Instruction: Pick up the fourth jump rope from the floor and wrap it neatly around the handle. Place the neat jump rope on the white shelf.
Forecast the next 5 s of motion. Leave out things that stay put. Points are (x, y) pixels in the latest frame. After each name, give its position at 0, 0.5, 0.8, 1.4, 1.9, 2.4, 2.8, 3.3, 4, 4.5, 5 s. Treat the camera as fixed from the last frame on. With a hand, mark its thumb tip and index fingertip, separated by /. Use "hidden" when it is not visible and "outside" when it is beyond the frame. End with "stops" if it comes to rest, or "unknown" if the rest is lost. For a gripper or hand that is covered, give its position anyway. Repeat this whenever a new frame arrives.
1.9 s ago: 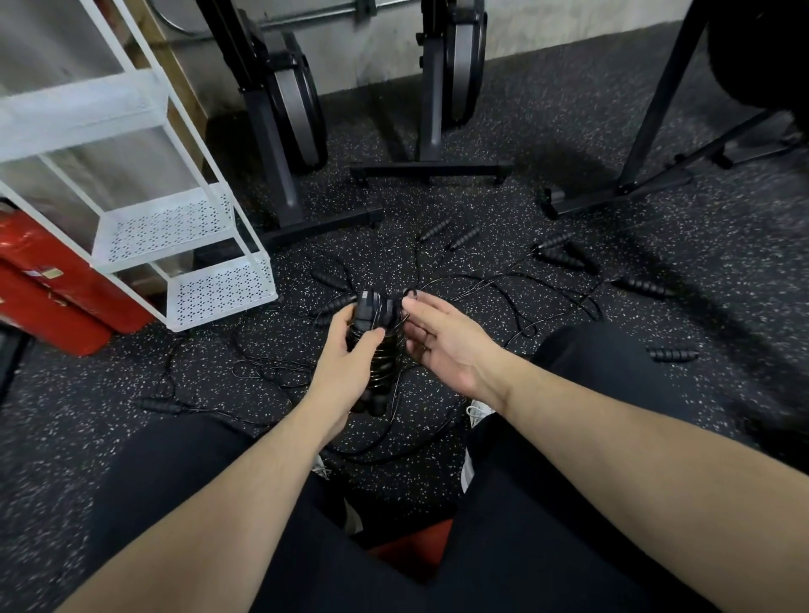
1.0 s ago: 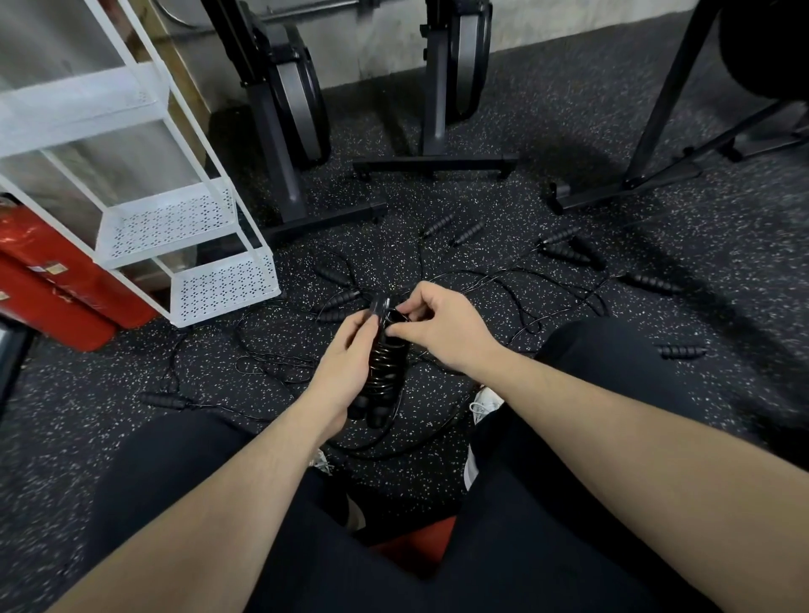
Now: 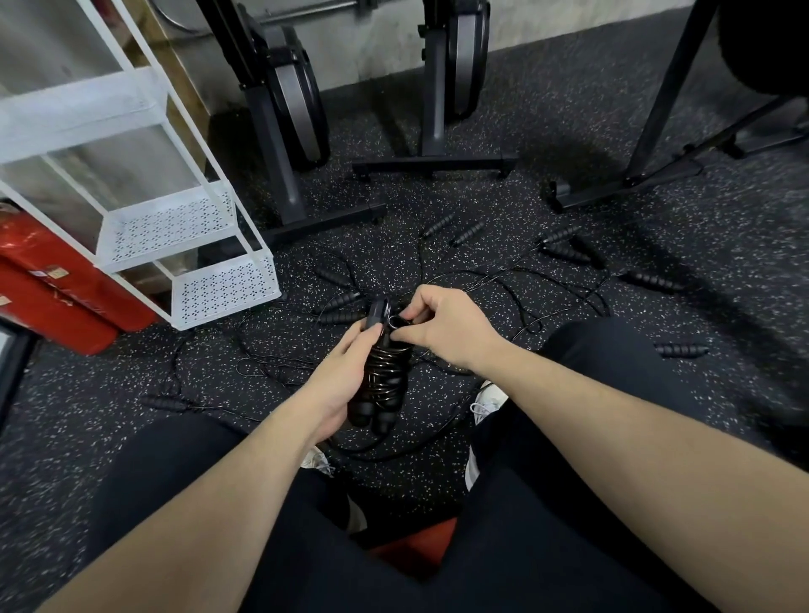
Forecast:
black jump rope with foam handles: (384, 369) (384, 393) (384, 389) (387, 376) (388, 374) (387, 375) (393, 365) (387, 344) (354, 231) (217, 75) outside
left hand: (378, 322)/(394, 313) (389, 362)/(402, 339) (393, 350)/(410, 335) (387, 336)/(400, 319) (392, 333)/(400, 315) (408, 336)/(400, 315) (423, 331)/(408, 318) (412, 299)/(401, 305) (321, 216)/(309, 191) (221, 90)/(213, 91) outside
right hand: (389, 334)/(406, 324) (393, 361)/(407, 342) (392, 351)/(402, 338) (396, 332)/(396, 314) (404, 327)/(412, 303) (393, 313)/(405, 325) (398, 304)/(399, 304) (422, 289)/(418, 284) (343, 213)/(344, 190) (215, 29)/(243, 26) outside

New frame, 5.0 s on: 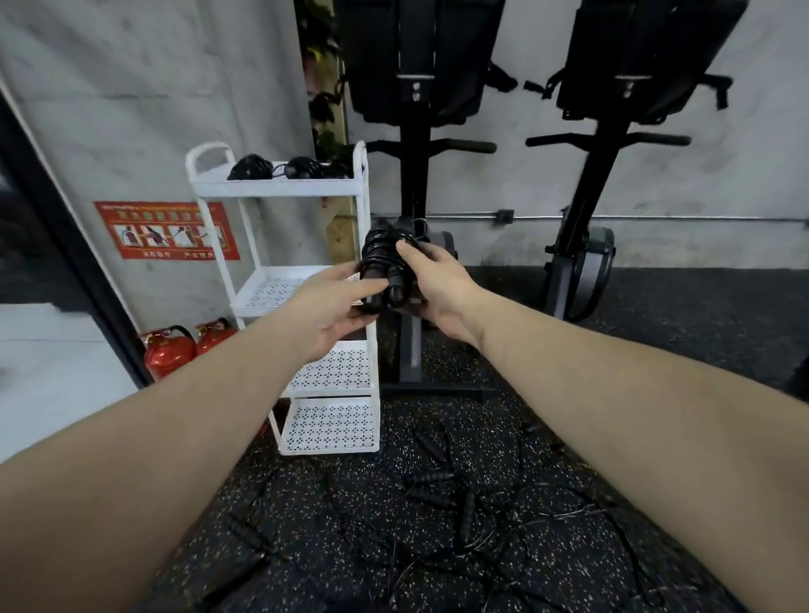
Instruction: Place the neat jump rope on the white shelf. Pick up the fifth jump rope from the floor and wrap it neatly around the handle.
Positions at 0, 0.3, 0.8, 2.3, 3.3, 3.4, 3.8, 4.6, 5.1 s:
black jump rope with foam handles: (387, 265) (327, 213) (253, 154) (273, 161) hidden hidden hidden hidden hidden
left hand: (385, 284)/(374, 265) (320, 225)/(303, 206) (250, 167)/(235, 143) (268, 189)/(279, 171) (491, 441)/(496, 428) (502, 457)/(507, 438) (477, 500)/(475, 486) (440, 507)/(448, 487) (435, 519)/(435, 503)
right hand: (397, 245)/(404, 244) (343, 197)/(344, 204) (304, 191)/(296, 168) (310, 216)/(289, 182) (514, 445)/(500, 423) (524, 459)/(509, 436) (526, 497)/(511, 477) (474, 522)/(472, 514) (455, 526)/(462, 526)

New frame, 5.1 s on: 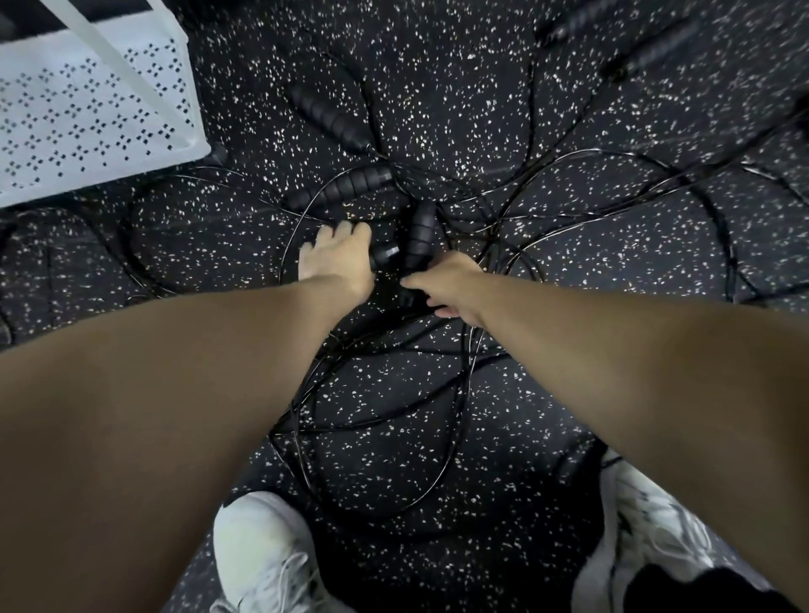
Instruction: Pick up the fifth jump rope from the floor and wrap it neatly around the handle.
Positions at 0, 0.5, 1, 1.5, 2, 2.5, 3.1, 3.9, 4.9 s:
black jump rope with foam handles: (394, 253) (392, 297) (404, 360) (369, 378) (329, 413) (333, 305) (370, 493) (521, 325) (438, 328)
left hand: (364, 270)/(360, 240) (383, 285)/(364, 271) (399, 315)/(411, 318) (408, 391)/(423, 316) outside/(700, 432) unknown
right hand: (404, 279)/(419, 276) (397, 301)/(398, 302) (409, 385)/(410, 378) (421, 454)/(434, 481) (540, 370)/(507, 204) unknown

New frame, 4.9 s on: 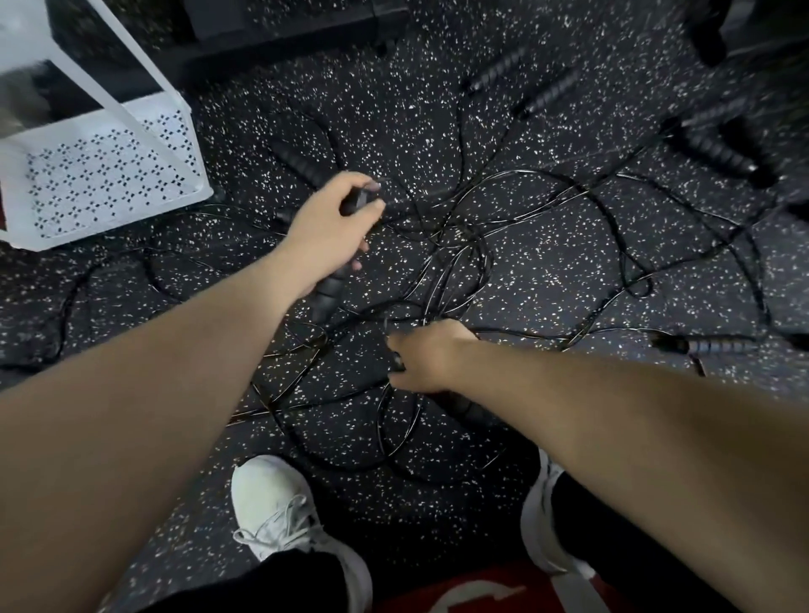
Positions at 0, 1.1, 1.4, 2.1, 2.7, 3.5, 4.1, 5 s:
black jump rope with foam handles: (392, 310) (373, 332) (367, 322) (337, 337) (353, 313) (439, 462) hidden hidden
left hand: (377, 200)/(377, 183) (381, 277)/(380, 270) (347, 258)/(357, 254) (287, 261)/(294, 255) (423, 228)/(412, 215) outside/(310, 125) unknown
right hand: (387, 368)/(389, 335) (360, 321)/(371, 330) (452, 280)/(457, 285) (443, 299)/(450, 294) (424, 209)/(421, 206) unknown

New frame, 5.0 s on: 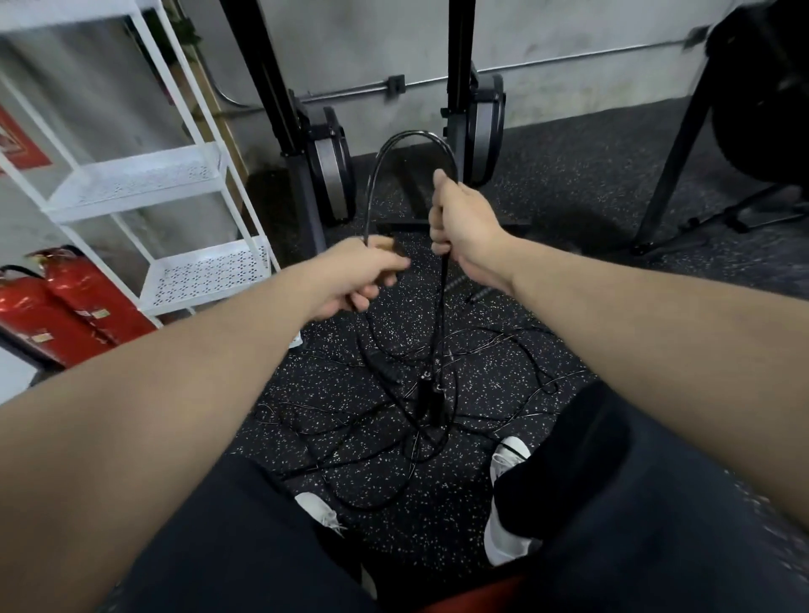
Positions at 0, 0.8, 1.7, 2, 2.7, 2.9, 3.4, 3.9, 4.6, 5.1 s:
black jump rope with foam handles: (430, 367) (419, 384) (429, 385) (442, 386) (424, 391) (431, 390) (414, 364) (396, 360) (390, 366) (352, 349)
left hand: (406, 263)/(405, 250) (384, 242)/(384, 249) (386, 231)/(387, 239) (353, 240)/(352, 250) (413, 287)/(421, 301) (427, 315)/(427, 321) (439, 398)/(410, 343) (402, 390)/(396, 382) (383, 373)/(392, 373) (366, 342)/(364, 348)
right hand: (438, 177)/(440, 202) (415, 363)/(422, 366) (415, 315)/(409, 347) (420, 306)/(442, 344) (436, 245)/(446, 278) (438, 232)/(442, 268) (489, 209)/(482, 242) (482, 301)/(468, 325) (447, 310)/(430, 320) (440, 341)/(429, 343)

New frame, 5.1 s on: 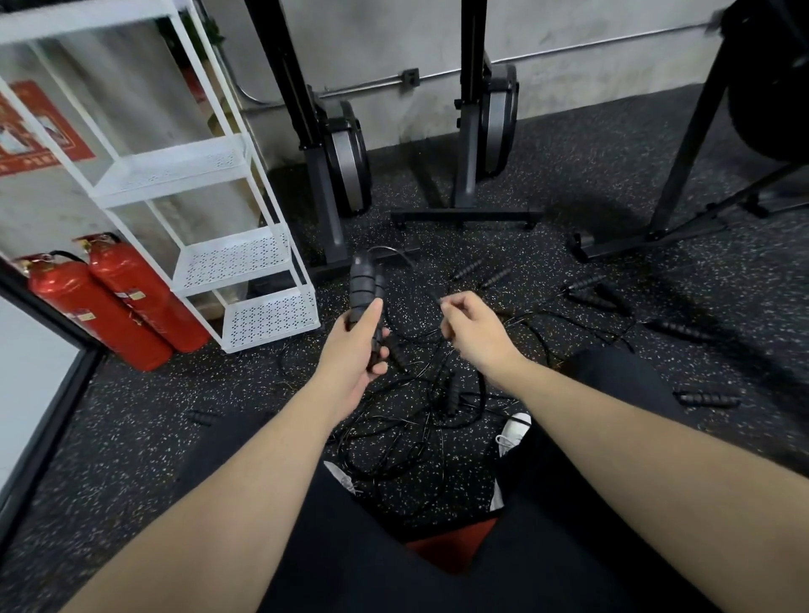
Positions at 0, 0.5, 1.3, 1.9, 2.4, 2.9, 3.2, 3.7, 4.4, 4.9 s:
black jump rope with foam handles: (367, 310) (370, 334) (366, 336) (438, 388) (442, 413) (404, 403) (409, 372) (412, 365) (392, 329) (380, 310)
left hand: (380, 303)/(377, 310) (397, 348)/(394, 351) (377, 356)/(393, 352) (434, 416)/(451, 412) (430, 448)/(426, 402) (416, 417)/(403, 407) (416, 384)/(411, 381) (418, 377)/(409, 357) (391, 346)/(396, 338) (361, 326)/(372, 326)
right hand: (447, 303)/(437, 305) (405, 371)/(385, 353) (426, 374)/(463, 395) (468, 370)/(469, 371) (430, 381)/(454, 371) (402, 387)/(426, 399) (412, 373)/(431, 391) (412, 368)/(431, 389) (423, 354)/(432, 380) (428, 360)/(428, 385)

